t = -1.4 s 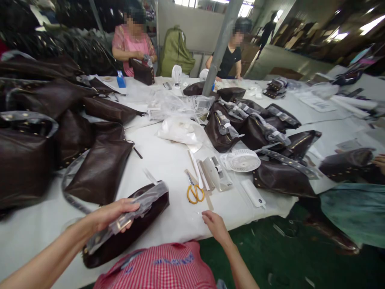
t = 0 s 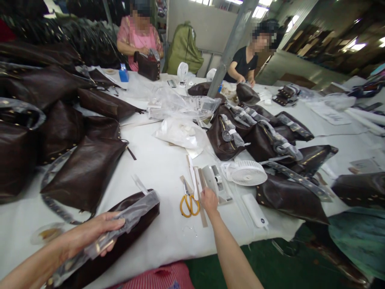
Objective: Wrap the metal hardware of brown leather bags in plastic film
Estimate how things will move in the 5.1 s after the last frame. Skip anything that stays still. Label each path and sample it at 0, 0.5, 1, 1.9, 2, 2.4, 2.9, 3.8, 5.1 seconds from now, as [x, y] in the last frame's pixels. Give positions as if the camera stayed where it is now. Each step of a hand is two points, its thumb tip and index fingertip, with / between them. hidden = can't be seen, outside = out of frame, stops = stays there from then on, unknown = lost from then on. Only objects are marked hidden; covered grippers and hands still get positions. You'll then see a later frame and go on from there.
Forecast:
brown leather bag with film-wrapped buckle strap: [105, 243] [104, 245] [106, 246] [105, 244] [105, 245] [106, 247] [105, 247] [99, 250] [101, 252]
paper wrapping strip: hidden hidden hidden [203, 186] [203, 185] [175, 203] [170, 216] [138, 238] [135, 238]
left hand: [125, 219]/[122, 230] [126, 220]/[123, 229] [127, 220]/[124, 228] [129, 220]/[125, 229] [128, 221]/[124, 230] [128, 224]/[124, 229] [125, 226]/[124, 230] [120, 223]/[123, 228] [118, 227]/[122, 232]
right hand: [203, 193]/[202, 193] [197, 204]/[194, 204] [201, 191]/[202, 190] [204, 190]/[201, 195] [205, 190]/[202, 194] [188, 214]/[185, 216] [175, 223]/[175, 222] [141, 242]/[146, 255] [135, 237]/[139, 247]

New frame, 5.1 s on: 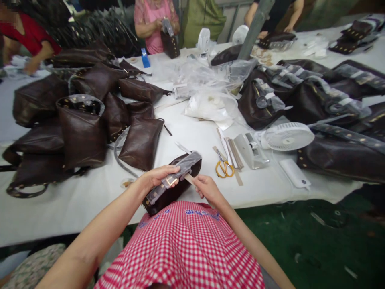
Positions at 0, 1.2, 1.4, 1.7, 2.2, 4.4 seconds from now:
paper wrapping strip: [191, 180] [180, 165] [178, 163] [178, 162] [179, 164] [190, 189]
left hand: [182, 169]/[181, 176] [195, 177]/[192, 182] [193, 175]/[192, 182] [192, 174]/[191, 179] [183, 176]/[183, 172] unknown
right hand: [191, 179]/[194, 186] [191, 172]/[192, 172] [190, 170]/[192, 169] [189, 170]/[191, 167] [189, 171]/[190, 170] [189, 183]/[190, 187]

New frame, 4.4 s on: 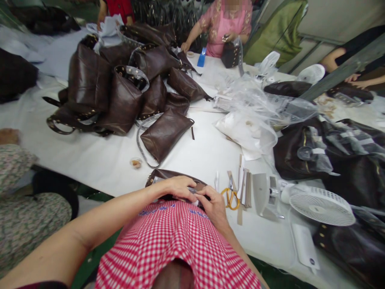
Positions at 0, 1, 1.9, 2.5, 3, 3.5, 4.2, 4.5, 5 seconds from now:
right hand: [197, 194]/[197, 198] [198, 196]/[195, 199] [200, 200]/[194, 202] [198, 199]/[197, 196] [195, 202]/[195, 198] [201, 198]/[196, 199] [201, 198]/[197, 202] [202, 202]/[197, 207] [201, 202]/[194, 199]

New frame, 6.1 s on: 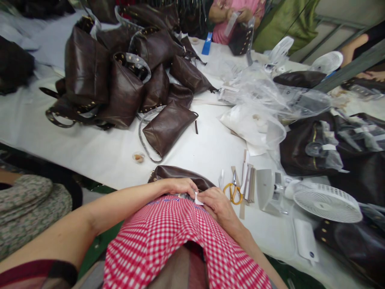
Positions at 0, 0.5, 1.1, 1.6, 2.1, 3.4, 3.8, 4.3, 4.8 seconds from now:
brown leather bag with film-wrapped buckle strap: [182, 181] [185, 180] [189, 181] [192, 181] [195, 183] [191, 183] stops
paper wrapping strip: [198, 199] [201, 192] [205, 172] stops
piece of clear tape: hidden hidden hidden hidden [284, 212] [208, 178] [207, 179] hidden hidden
left hand: [195, 199]/[198, 199] [200, 191]/[201, 189] [207, 173]/[204, 172] [210, 173]/[204, 173] [211, 173]/[205, 171] [210, 177]/[206, 175] stops
right hand: [202, 202]/[196, 201] [205, 197]/[199, 195] [274, 202]/[268, 198] unknown

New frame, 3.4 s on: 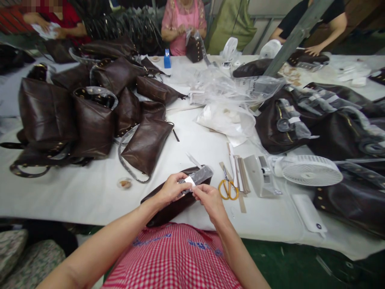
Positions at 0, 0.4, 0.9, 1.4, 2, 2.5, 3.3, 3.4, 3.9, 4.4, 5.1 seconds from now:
paper wrapping strip: [189, 182] [190, 184] [189, 185] [191, 183] [194, 189] [191, 186] [200, 197] [200, 198] [198, 198] [198, 195] [189, 178]
left hand: [193, 186]/[190, 184] [193, 185]/[190, 183] [192, 186]/[190, 186] [192, 184]/[192, 182] [195, 188]/[194, 188] [195, 191]/[194, 184] [189, 189]/[194, 185] [190, 191]/[195, 186] [193, 210]/[191, 186] [193, 207]/[189, 178] [172, 205]/[173, 176]
right hand: [192, 189]/[192, 193] [196, 191]/[202, 187] [193, 191]/[197, 192] [197, 190]/[197, 192] [196, 194]/[201, 200] [201, 192]/[201, 197] [201, 198]/[212, 216] [202, 199]/[213, 218] [201, 201]/[205, 214] [197, 198]/[201, 207] [198, 181]/[199, 192]

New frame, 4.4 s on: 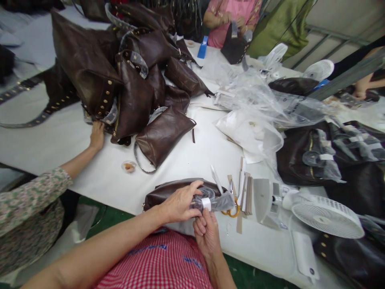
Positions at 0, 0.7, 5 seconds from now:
paper wrapping strip: [206, 205] [202, 185] hidden
left hand: [199, 216]/[203, 185] [179, 208]/[185, 177] [151, 219]/[150, 218]
right hand: [205, 208]/[205, 218] [213, 192]/[210, 203] unknown

